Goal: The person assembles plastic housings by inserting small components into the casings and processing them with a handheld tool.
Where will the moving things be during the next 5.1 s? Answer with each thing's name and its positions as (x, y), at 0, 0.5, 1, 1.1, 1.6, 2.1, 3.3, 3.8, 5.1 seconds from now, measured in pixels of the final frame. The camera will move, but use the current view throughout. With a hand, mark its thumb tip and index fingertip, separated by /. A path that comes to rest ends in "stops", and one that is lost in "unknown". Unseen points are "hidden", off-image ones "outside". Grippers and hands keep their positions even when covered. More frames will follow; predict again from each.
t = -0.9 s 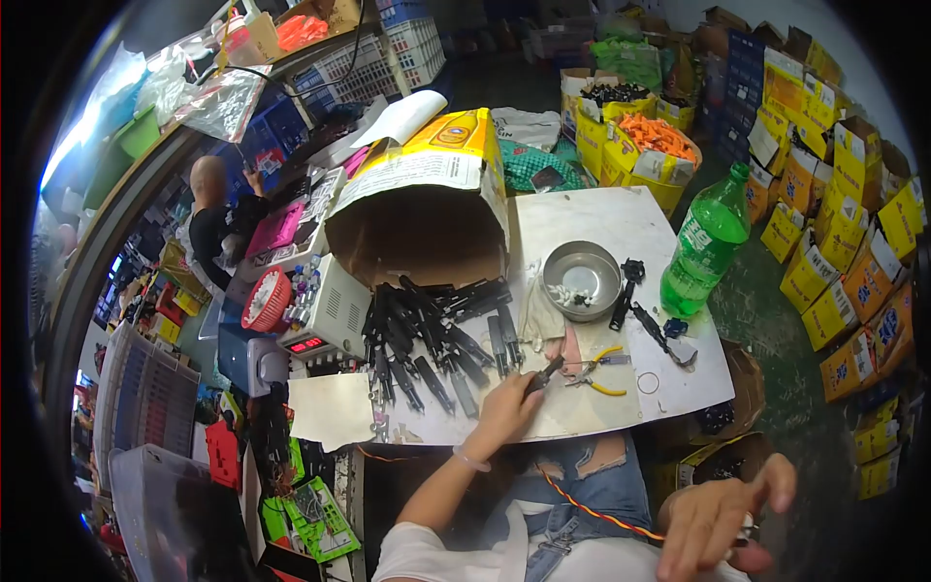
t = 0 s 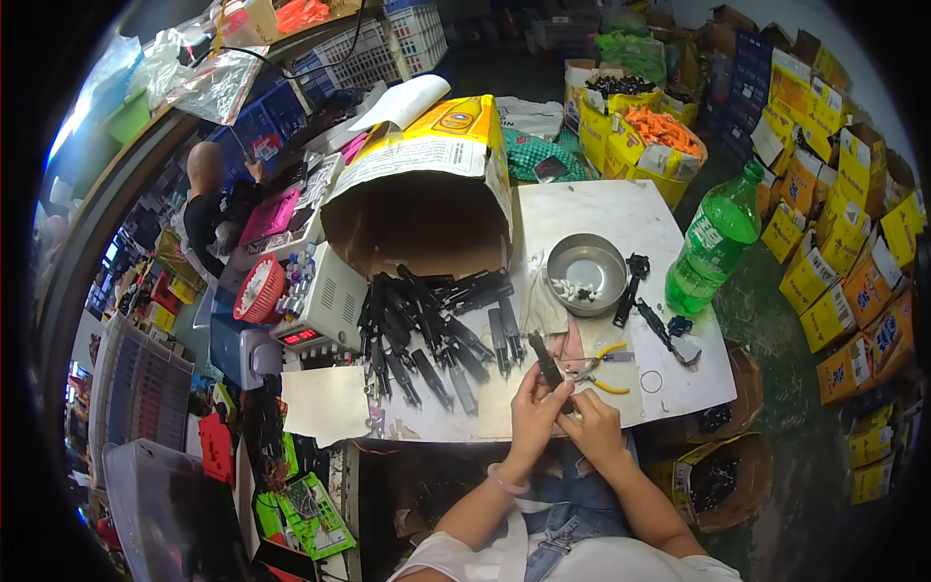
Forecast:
black plastic housing: (547, 362) (603, 326) (606, 329) (606, 329) (717, 378) hidden hidden hidden hidden
yellow connector with red-yellow twisted cable: (618, 447) (617, 427) (617, 429) (617, 429) (663, 444) (672, 469) (611, 429) (615, 430) (655, 489)
left hand: (569, 385)/(555, 360) (534, 389)/(531, 375) (532, 391)/(537, 382) (533, 392)/(538, 383) (533, 390)/(537, 380) (505, 324)/(516, 322) (552, 375)/(556, 369) stops
right hand: (557, 412)/(570, 403) (603, 355)/(615, 364) (605, 358)/(615, 363) (604, 358)/(615, 363) (708, 394)/(697, 404) (729, 427)/(708, 432) (602, 362)/(614, 368) (606, 357)/(615, 362) (689, 457)/(679, 458)

